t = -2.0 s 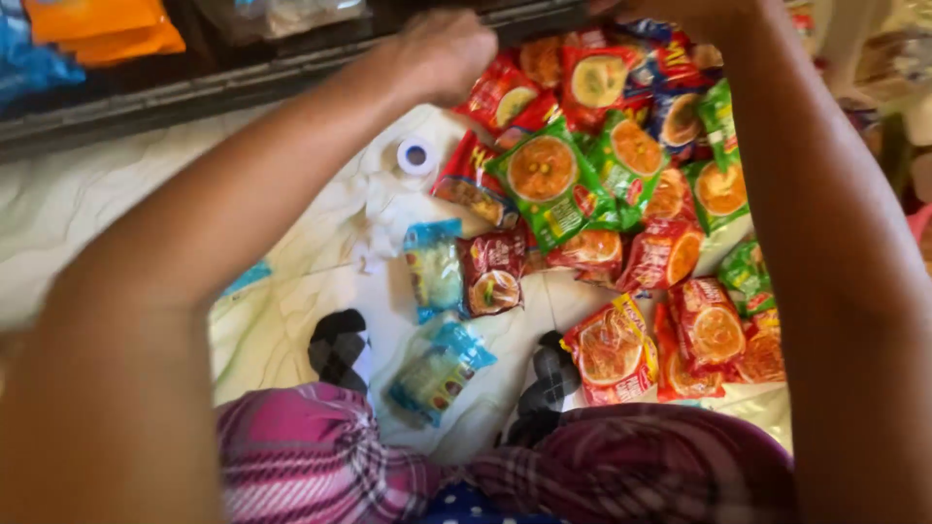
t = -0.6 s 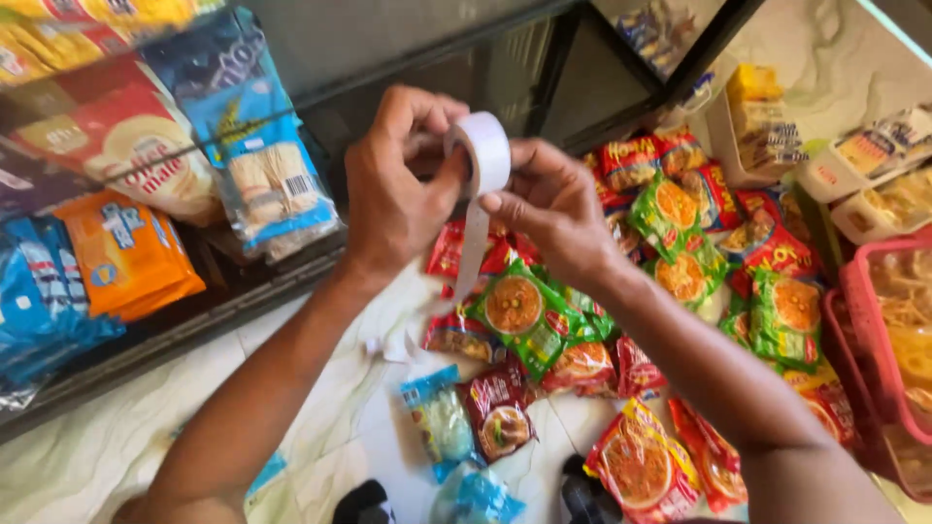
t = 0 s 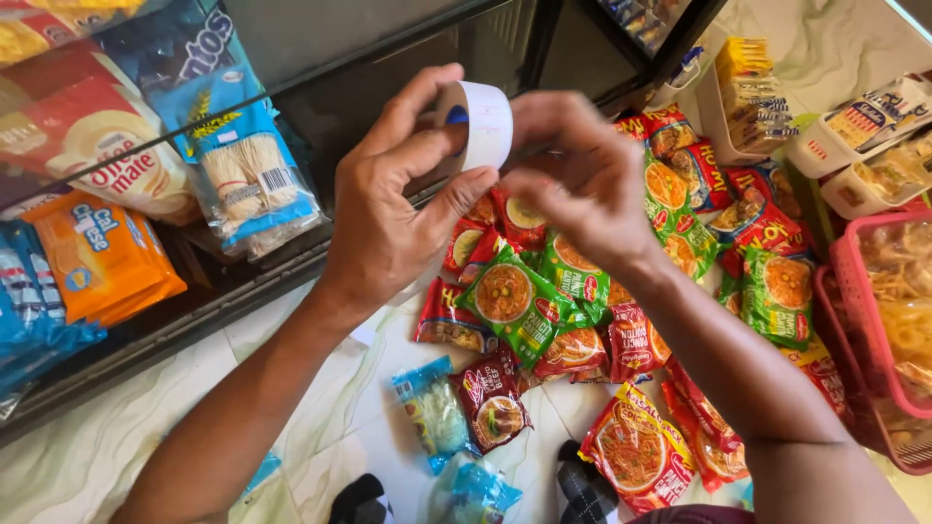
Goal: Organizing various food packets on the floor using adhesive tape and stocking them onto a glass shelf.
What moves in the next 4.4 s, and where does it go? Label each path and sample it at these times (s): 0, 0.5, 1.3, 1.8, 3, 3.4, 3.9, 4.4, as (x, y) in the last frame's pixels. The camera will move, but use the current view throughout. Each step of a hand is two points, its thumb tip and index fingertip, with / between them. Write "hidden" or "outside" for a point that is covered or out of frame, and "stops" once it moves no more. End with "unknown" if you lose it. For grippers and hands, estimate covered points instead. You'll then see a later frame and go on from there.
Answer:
white label tape roll with blue core: (475, 127) (475, 155) (452, 165) (491, 220) (384, 291) (393, 299) stops
green instant noodle packet: (515, 303) (515, 303) (515, 303) (515, 303) (515, 303) (515, 303) (517, 284) (495, 265)
small white sticker: hidden hidden hidden hidden (500, 239) (516, 229) (547, 243) (544, 231)
left hand: (496, 177)/(483, 131) (481, 193)/(484, 166) (476, 204)/(463, 178) (514, 239)/(496, 224) (417, 312)/(407, 292) (406, 317)/(390, 295) (502, 303)/(478, 300) (499, 276)/(485, 257)
right hand: (511, 172)/(514, 126) (498, 170)/(487, 105) (494, 167)/(486, 154) (518, 213)/(512, 203) (504, 234)/(504, 240) (524, 220)/(522, 226) (552, 236)/(552, 241) (548, 226)/(548, 229)

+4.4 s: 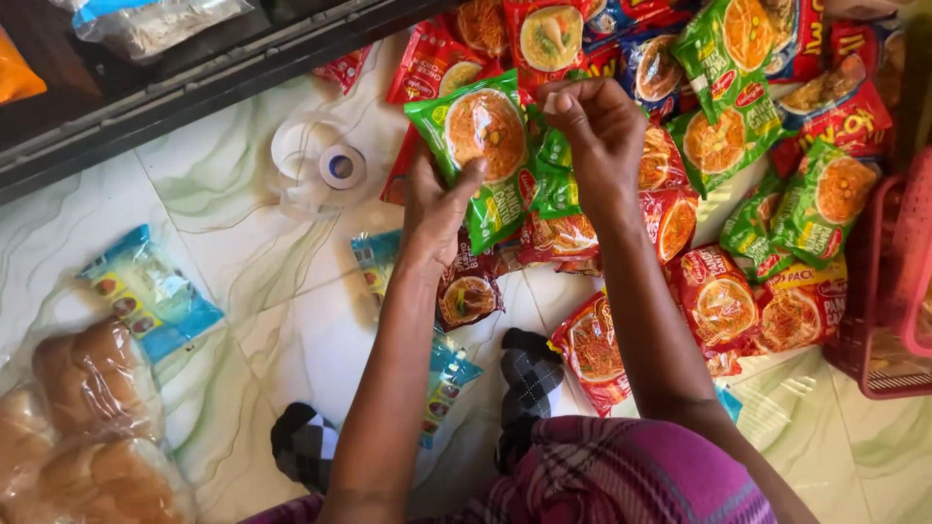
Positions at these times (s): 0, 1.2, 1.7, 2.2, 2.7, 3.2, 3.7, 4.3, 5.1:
green instant noodle packet: (481, 153) (483, 106) stops
light blue translucent vermicelli packet: (150, 293) (150, 293) (204, 291) (244, 276) (306, 253) (432, 189) (426, 176) (161, 90) outside
small white sticker: (552, 102) (527, 123) (525, 141) (530, 126) (508, 145) (461, 154) (350, 108) (174, 35) hidden
left hand: (483, 160)/(465, 130) (321, 206)/(295, 199) (231, 275)/(148, 296) (255, 259)/(185, 248) (257, 229)/(319, 198) (438, 197)/(415, 144) (456, 196)/(413, 120) (208, 105)/(139, 39) (12, 94)/outside
right hand: (558, 95)/(556, 100) (541, 114)/(538, 120) (537, 130)/(537, 136) (543, 115)/(540, 121) (522, 134)/(522, 140) (482, 157)/(482, 154) (450, 164)/(452, 153) (245, 157)/(190, 45) (102, 82)/(110, 66)

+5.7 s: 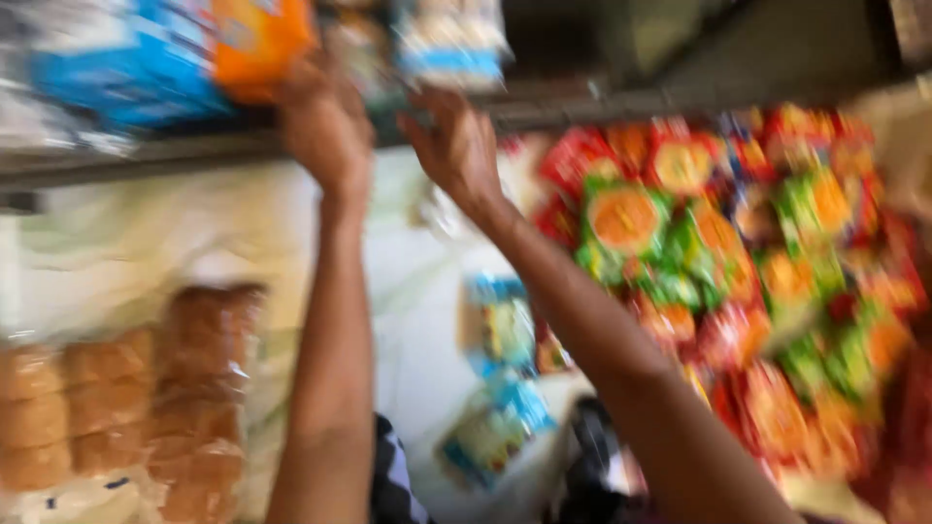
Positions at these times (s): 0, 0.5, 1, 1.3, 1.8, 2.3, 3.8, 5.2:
white label tape roll with blue core: hidden hidden (486, 207) (496, 213) (604, 69) (685, 54) (662, 23) (561, 115)
left hand: (344, 90)/(342, 47) (490, 220)/(494, 214) (486, 219)/(486, 216) (488, 204)/(487, 192) (579, 50)/(604, 5) (642, 48)/(648, 3) (651, 98)/(650, 45) (582, 153)/(560, 124)
right hand: (408, 123)/(421, 103) (566, 196)/(560, 196) (511, 213)/(512, 190) (545, 196)/(540, 176) (615, 123)/(611, 73) (626, 124)/(663, 68) (706, 35)/(719, 1) (592, 121)/(594, 98)

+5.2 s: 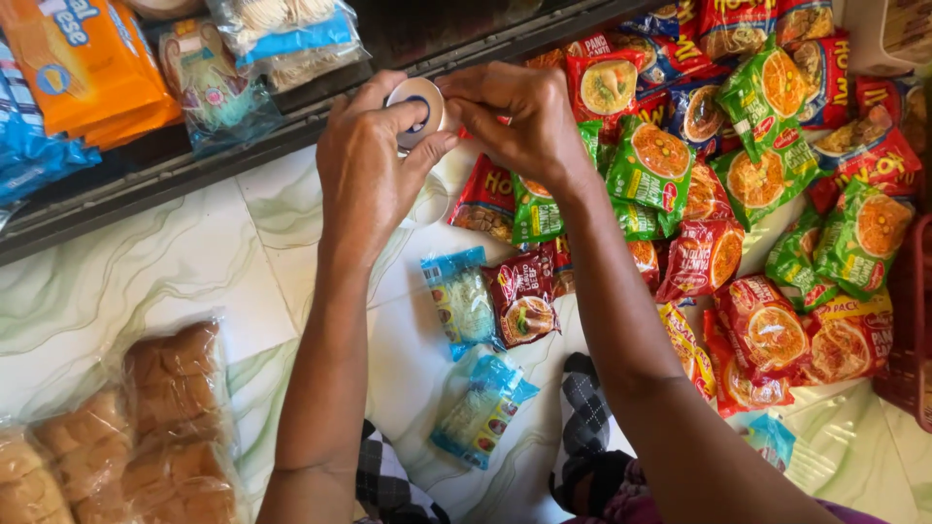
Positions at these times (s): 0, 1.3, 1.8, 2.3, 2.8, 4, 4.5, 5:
white label tape roll with blue core: (415, 112) (380, 192) stops
light blue translucent vermicelli packet: (460, 300) (468, 306) (459, 226) (378, 127) (338, 125) (100, 11) (80, 2) (106, 40)
small white sticker: hidden (456, 122) (475, 69) (414, 61) hidden hidden hidden hidden
left hand: (455, 142)/(424, 119) (453, 319)/(480, 281) (441, 262)/(453, 244) (369, 117)/(377, 76) (370, 122)/(351, 73) (140, 52)/outside (148, 64)/(87, 6) (157, 70)/(115, 28)
right hand: (457, 106)/(449, 82) (461, 118)/(463, 122) (484, 58)/(481, 68) (427, 56)/(426, 59) (379, 125)/(354, 89) (219, 33)/outside (195, 60)/outside (195, 73)/outside

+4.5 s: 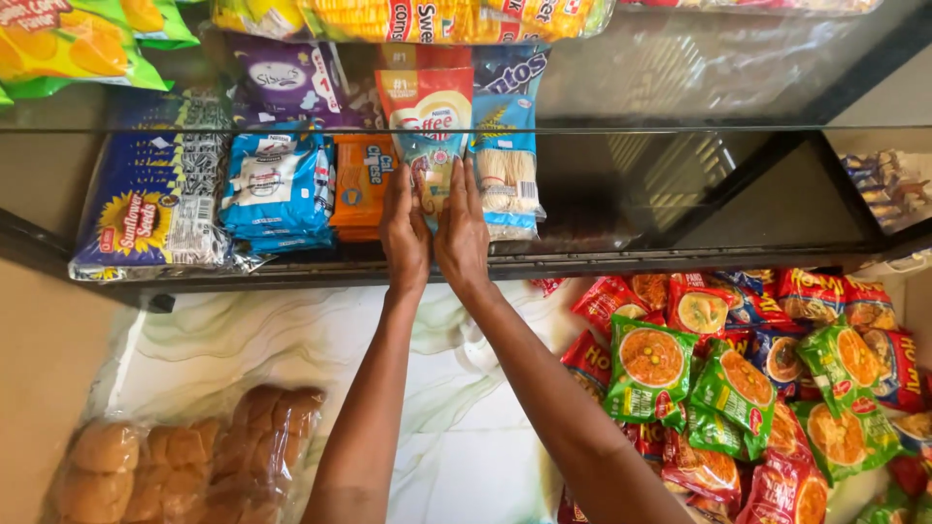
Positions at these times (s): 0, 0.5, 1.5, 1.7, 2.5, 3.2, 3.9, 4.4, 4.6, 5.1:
light blue translucent vermicelli packet: (434, 172) (426, 189) (438, 230) stops
blue packet of white noodle bundles: (505, 167) (505, 167) hidden hidden (556, 182) (567, 173) (503, 125) (488, 158) (490, 210) (490, 210)
left hand: (413, 198)/(404, 164) (410, 201)/(401, 175) (451, 232)/(455, 234) (512, 302)/(519, 298) (521, 256)/(528, 229) (567, 228)/(564, 203) (505, 212)/(507, 149) (492, 217)/(492, 182) (517, 261)/(530, 226) (495, 314)/(493, 303)
right hand: (440, 204)/(463, 157) (433, 209)/(452, 165) (473, 215)/(483, 223) unknown

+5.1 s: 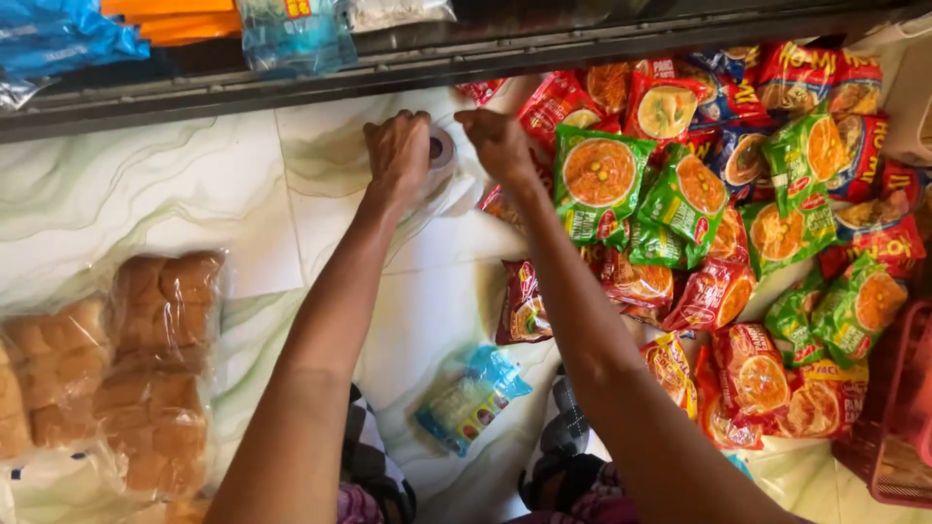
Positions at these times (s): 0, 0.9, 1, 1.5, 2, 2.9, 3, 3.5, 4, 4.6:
white label tape roll with blue core: (435, 147) (509, 30) (507, 30) (506, 25) (489, 61) (523, 135) (528, 151) (507, 157) (488, 140) (482, 125)
left hand: (428, 150)/(425, 137) (498, 84)/(482, 33) (504, 83)/(487, 25) (506, 72)/(493, 39) (507, 90)/(488, 63) (519, 139)/(501, 131) (522, 146)/(505, 137) (507, 165)/(495, 155) (496, 163)/(484, 148) (497, 159)/(481, 140)
right hand: (471, 119)/(461, 115) (529, 58)/(544, 1) (529, 58)/outside (540, 46)/outside (520, 74)/(522, 51) (554, 133)/(546, 118) (559, 143)/(551, 126) (538, 156)/(530, 130) (523, 149)/(517, 135) (517, 145)/(516, 125)

